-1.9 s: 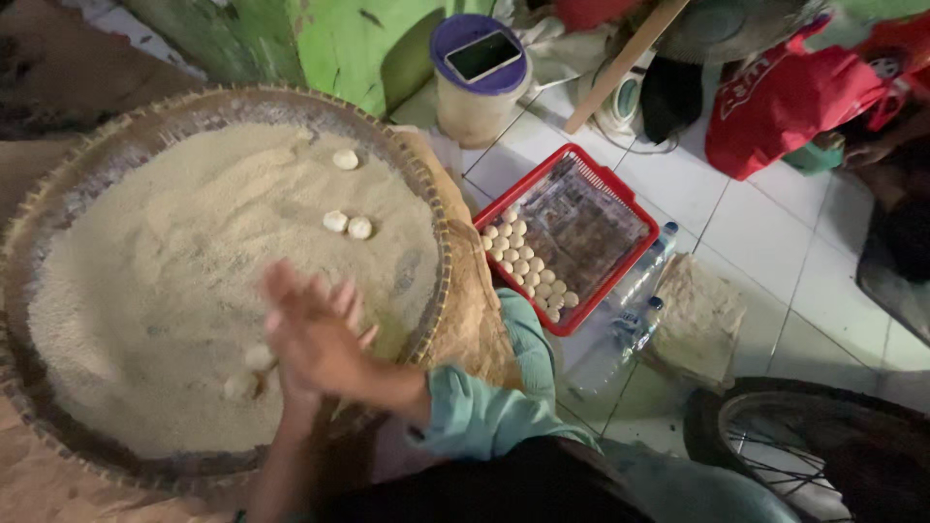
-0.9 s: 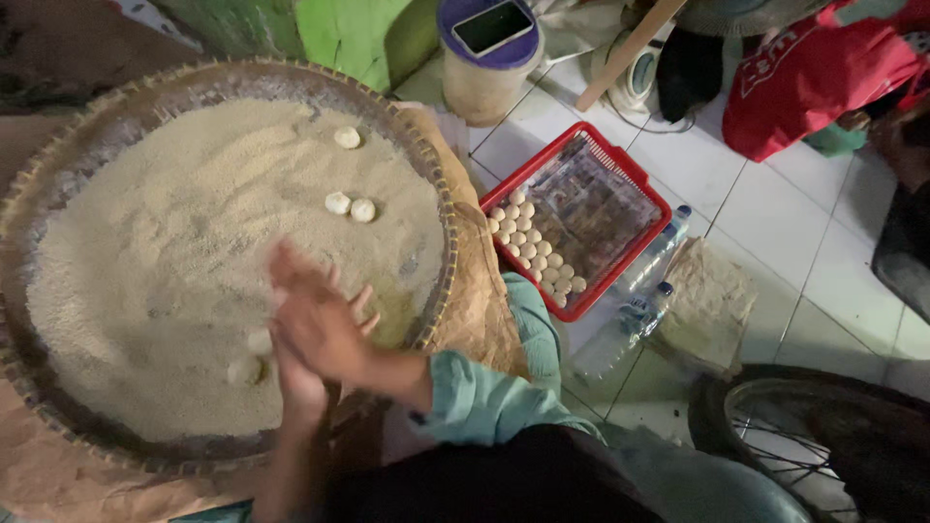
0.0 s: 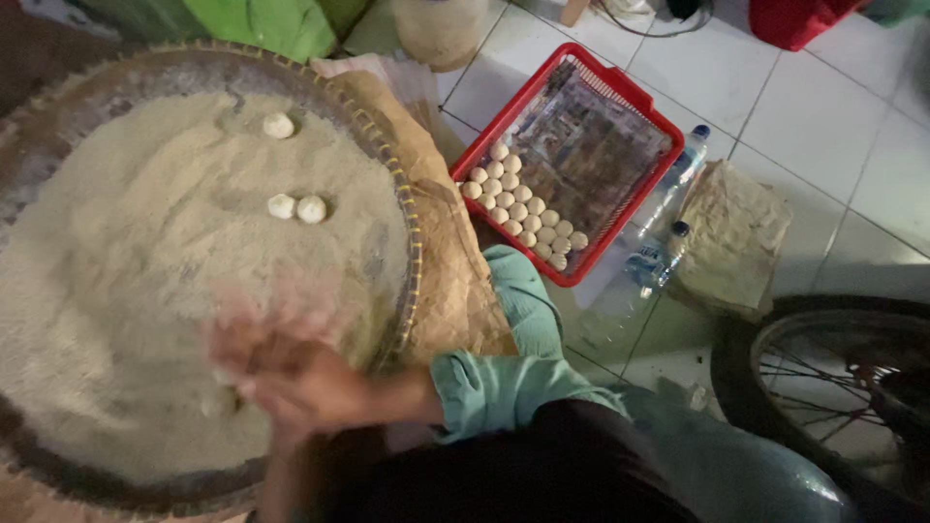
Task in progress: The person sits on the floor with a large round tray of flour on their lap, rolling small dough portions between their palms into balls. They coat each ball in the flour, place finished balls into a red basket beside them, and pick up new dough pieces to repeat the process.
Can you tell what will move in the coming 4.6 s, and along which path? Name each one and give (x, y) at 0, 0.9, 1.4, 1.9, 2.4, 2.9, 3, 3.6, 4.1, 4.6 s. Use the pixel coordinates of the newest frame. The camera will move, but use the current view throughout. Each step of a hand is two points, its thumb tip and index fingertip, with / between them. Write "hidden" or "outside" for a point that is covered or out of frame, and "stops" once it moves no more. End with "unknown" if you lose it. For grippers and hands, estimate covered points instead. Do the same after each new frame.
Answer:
small dough ball: hidden (289, 341) (536, 173) (529, 174) (521, 174) stops
small dough ball: (218, 402) (240, 394) (249, 391) (227, 381) hidden hidden hidden hidden hidden hidden
left hand: (170, 369)/(202, 293) (223, 322)/(212, 285) (280, 386)/(217, 371) (263, 385)/(254, 376) (217, 322)/(238, 271) (166, 367)/(195, 281) (172, 372)/(197, 286) (184, 393)/(210, 315) (147, 421)/(173, 334) (79, 477)/(67, 386)
right hand: (257, 366)/(235, 328) (305, 317)/(291, 321) (543, 150)/(541, 153) (495, 154)/(499, 149) (203, 298)/(204, 243) (214, 359)/(189, 304) (204, 357)/(194, 297) (223, 400)/(194, 344) (225, 406)/(198, 355) (207, 417)/(202, 403)

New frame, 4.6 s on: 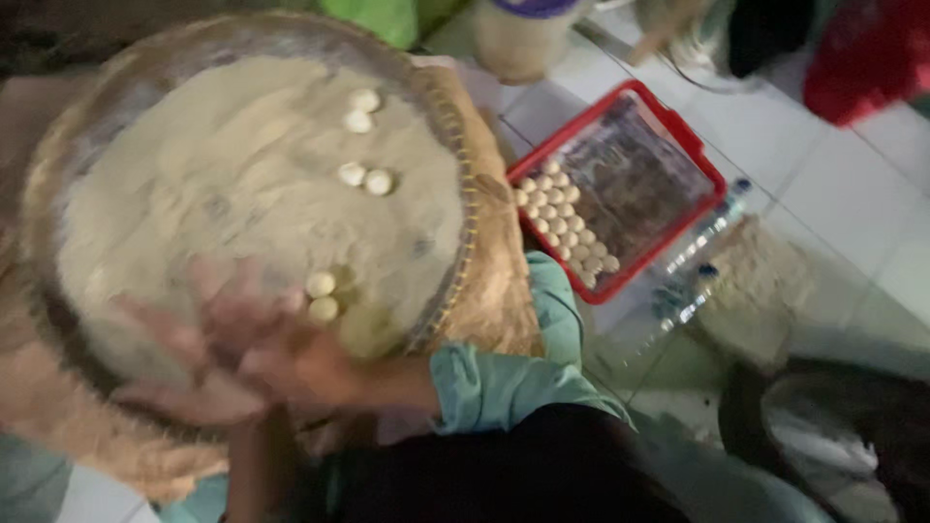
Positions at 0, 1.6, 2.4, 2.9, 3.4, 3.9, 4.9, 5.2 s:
small dough ball: (321, 285) hidden hidden hidden hidden hidden hidden (315, 321)
left hand: (139, 379)/(149, 292) (306, 290)/(334, 247) (197, 292)/(223, 227) (248, 300)/(268, 238) (212, 320)/(242, 250) (270, 319)/(298, 242) (332, 289)/(285, 246) (324, 339)/(312, 312)
right hand: (244, 357)/(239, 344) (314, 288)/(301, 240) (280, 301)/(277, 270) (290, 308)/(285, 258) (274, 290)/(270, 240) (304, 322)/(295, 272) (468, 246)/(451, 231) (602, 205)/(607, 202)

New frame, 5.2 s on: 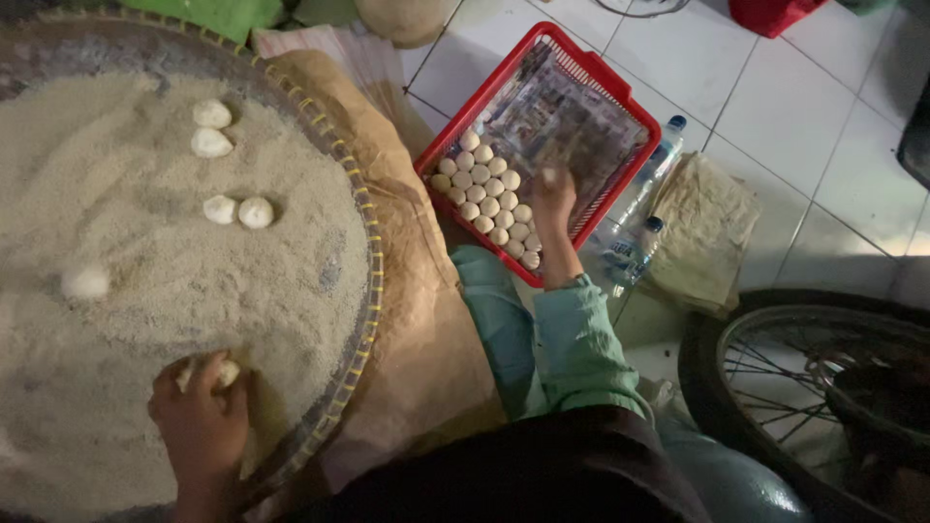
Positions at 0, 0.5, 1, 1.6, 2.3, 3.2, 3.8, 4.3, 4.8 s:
small dough ball: (549, 176) (524, 192) stops
small dough ball: (225, 372) (236, 357) (208, 377) hidden hidden hidden (191, 400) (419, 273) (540, 206)
small dough ball: hidden (215, 379) hidden hidden hidden hidden hidden (249, 353) (277, 355)
left hand: (244, 385)/(224, 358) (240, 377)/(214, 355) (187, 355)/(201, 313) (40, 442)/(66, 324) (129, 376)/(149, 305) (109, 400)/(145, 312) (62, 407)/(43, 342) (268, 358)/(260, 336) (284, 375)/(272, 349)
right hand: (531, 167)/(536, 162) (535, 179)/(530, 166) (189, 334)/(159, 282) (118, 401)/(81, 338) (159, 380)/(122, 339) (142, 390)/(124, 346) (197, 402)/(156, 381) (541, 171)/(539, 164) (549, 193)/(540, 180)

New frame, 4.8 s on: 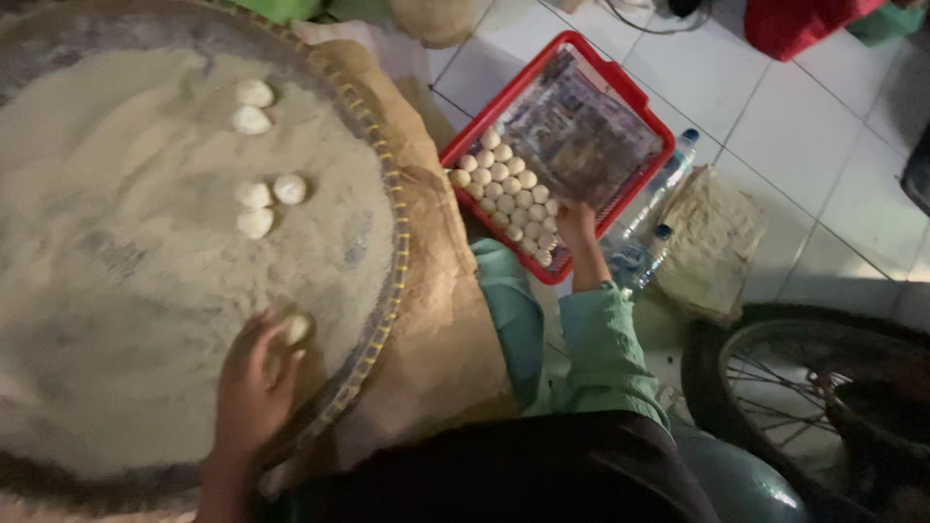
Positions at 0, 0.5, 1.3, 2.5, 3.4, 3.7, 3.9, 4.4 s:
small dough ball: (295, 328) (272, 312) hidden hidden hidden hidden hidden hidden
left hand: (300, 348)/(290, 322) (274, 319)/(274, 302) (158, 347)/(169, 273) (99, 382)/(126, 310) (159, 373)/(173, 291) (169, 381)/(188, 303) (159, 379)/(174, 324) (141, 387)/(157, 312)
right hand: (563, 196)/(555, 183) (373, 220)/(359, 199) (180, 351)/(158, 294) (184, 391)/(140, 343) (208, 378)/(171, 336) (281, 328)/(251, 286) (196, 414)/(154, 393) (186, 445)/(155, 416)

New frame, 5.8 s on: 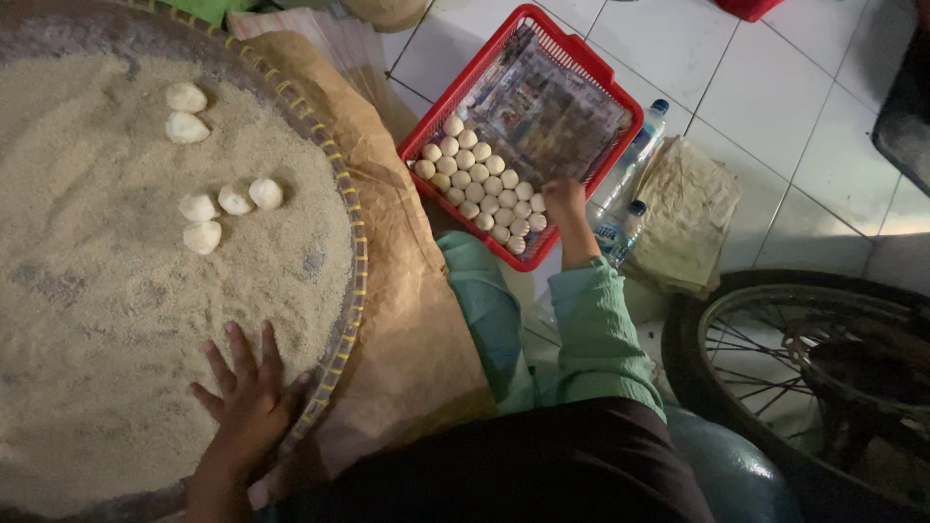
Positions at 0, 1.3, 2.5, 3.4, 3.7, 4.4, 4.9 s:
left hand: (309, 376)/(270, 323) (160, 401)/(142, 342) (268, 459)/(281, 440) (280, 475)/(302, 459) (278, 485)/(302, 463) (285, 456)/(305, 424) (306, 439)/(321, 410)
right hand: (539, 177)/(536, 175) (407, 226)/(402, 211) (406, 295)/(414, 285) (402, 281)/(406, 270) (322, 285)/(322, 274) (382, 301)/(395, 279) (396, 291)/(397, 275)

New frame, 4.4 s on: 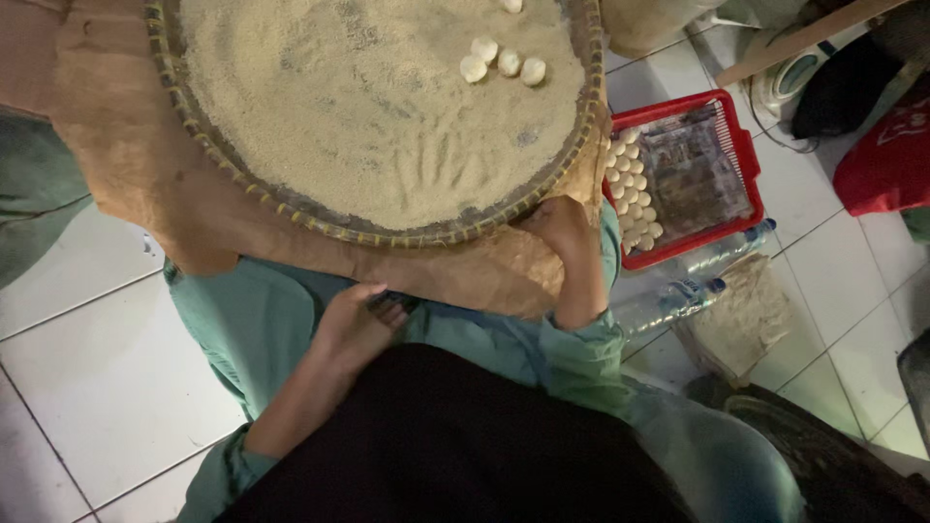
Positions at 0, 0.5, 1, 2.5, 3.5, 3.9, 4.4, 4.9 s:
left hand: (380, 285)/(389, 282) (402, 285)/(409, 279) (419, 286)/(423, 281) (455, 290)/(463, 279) stops
right hand: (515, 225)/(531, 218) (528, 226)/(532, 216) (541, 167)/(545, 170) (509, 229)/(505, 232) (497, 285)/(486, 273) (483, 284)/(458, 264) (478, 284)/(449, 269) (484, 297)/(451, 268)

